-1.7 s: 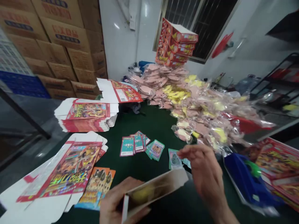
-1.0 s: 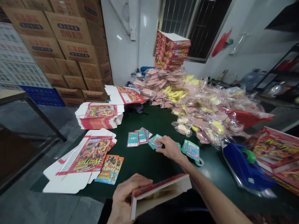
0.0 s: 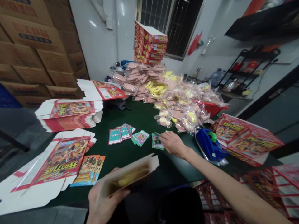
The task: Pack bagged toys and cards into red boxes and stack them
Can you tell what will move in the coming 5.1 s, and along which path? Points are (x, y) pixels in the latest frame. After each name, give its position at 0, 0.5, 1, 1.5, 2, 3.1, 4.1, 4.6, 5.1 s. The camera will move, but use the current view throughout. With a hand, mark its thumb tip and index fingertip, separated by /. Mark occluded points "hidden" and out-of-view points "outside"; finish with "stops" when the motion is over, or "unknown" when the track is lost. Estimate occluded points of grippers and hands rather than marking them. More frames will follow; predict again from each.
red printed toy box: (128, 177) (123, 176) (131, 173) (142, 168) (143, 173) (138, 174) (142, 175) (142, 177) (139, 188)
teal picture cards: (158, 140) (158, 139) (158, 138) (192, 171) hidden hidden hidden hidden hidden
left hand: (127, 187)/(122, 178) (124, 180)/(119, 179) (129, 183)/(123, 178) (138, 183)/(135, 171) (141, 187)/(137, 172) (117, 169)/(125, 165) (130, 170)/(136, 164) (127, 175)/(127, 158) (125, 177)/(130, 171)
right hand: (161, 141)/(158, 139) (159, 143)/(160, 146) (159, 142)/(160, 145) (197, 153)/(196, 149) (142, 184)/(145, 173) (159, 163)/(154, 163) (162, 171)/(155, 162) (160, 178)/(153, 164) (160, 181)/(152, 175)

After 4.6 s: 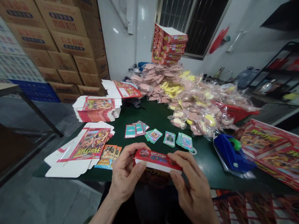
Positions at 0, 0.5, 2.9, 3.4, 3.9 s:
red printed toy box: (156, 167) (154, 175) hidden (161, 149) (156, 153)
strip of clear tape: hidden hidden (242, 166) (243, 169) (158, 155)
left hand: (144, 162)/(144, 148) (142, 164)/(147, 160) unknown
right hand: (174, 171)/(167, 157) (174, 174)/(167, 167) (250, 158)/(248, 157) (241, 169)/(241, 174) (161, 151)/(159, 165)

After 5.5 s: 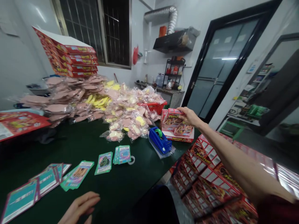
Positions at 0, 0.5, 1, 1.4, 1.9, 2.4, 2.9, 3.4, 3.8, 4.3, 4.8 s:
red printed toy box: (175, 120) (171, 122) hidden hidden hidden (169, 124) stops
right hand: (180, 115)/(176, 110) (168, 121)/(171, 114) (38, 189)/(36, 184) outside unknown

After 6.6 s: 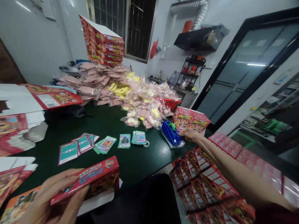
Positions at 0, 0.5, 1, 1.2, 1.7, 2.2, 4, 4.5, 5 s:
red printed toy box: (91, 184) (92, 183) (93, 183) (89, 184) (88, 189) (94, 181) hidden (81, 187) (94, 193)
bagged pink and cream toy: hidden hidden hidden hidden hidden hidden (151, 115) (126, 130) (90, 156)
strip of clear tape: hidden (176, 141) (155, 156) (132, 172) (97, 186) (99, 178) hidden hidden hidden

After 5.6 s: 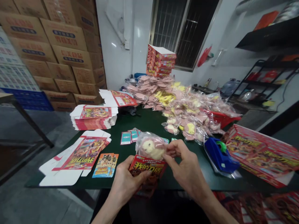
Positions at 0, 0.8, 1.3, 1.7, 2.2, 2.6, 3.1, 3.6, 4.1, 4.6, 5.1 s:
red printed toy box: (147, 174) (147, 159) (144, 159) (142, 162) (146, 167) (150, 160) (129, 157) (139, 178) (139, 179) (139, 178) (134, 173)
bagged pink and cream toy: (152, 147) (159, 148) (155, 154) (150, 159) (151, 171) (141, 164) (133, 158) hidden hidden hidden (134, 173)
teal picture cards: (179, 145) (179, 145) (179, 145) (179, 145) (179, 145) (179, 145) (180, 146) (179, 147) (178, 145) (164, 142) (164, 144)
left hand: (150, 170)/(145, 164) (154, 166)/(146, 160) (150, 167)/(143, 164) (151, 168)/(144, 166) (156, 185)/(152, 160) (156, 172)/(153, 163) (130, 164)/(125, 161) (135, 187)/(138, 170) (133, 184)/(137, 171) (132, 186)/(136, 170) (135, 175)/(135, 164)
right hand: (165, 155)/(165, 155) (170, 148)/(166, 155) (163, 160)/(151, 152) (154, 164)/(149, 158) (158, 169)/(143, 175) (158, 169)/(151, 169) (183, 152)/(181, 144) (181, 149)/(179, 151) (181, 140)/(175, 138) (164, 148)/(168, 148) (162, 146)/(165, 150)

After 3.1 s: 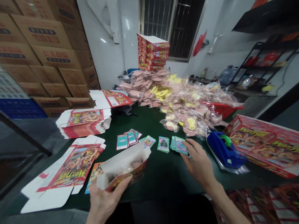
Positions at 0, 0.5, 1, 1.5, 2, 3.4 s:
red printed toy box: (124, 168) (135, 199) (133, 203) (134, 198) (129, 191) (133, 181)
bagged pink and cream toy: (128, 169) hidden hidden hidden (129, 190) (130, 184)
teal picture cards: (181, 146) (179, 145) (178, 144) (163, 142) (163, 144) (140, 181)
left hand: (125, 178)/(119, 173) (130, 214)/(133, 188) (126, 211)/(131, 191) (126, 211)/(130, 187) (131, 192)/(130, 179) (132, 192)/(129, 181)
right hand: (185, 154)/(182, 145) (183, 148)/(180, 151) (181, 139)/(175, 138) (164, 150)/(168, 148) (162, 148)/(165, 151) (156, 176)/(138, 176)

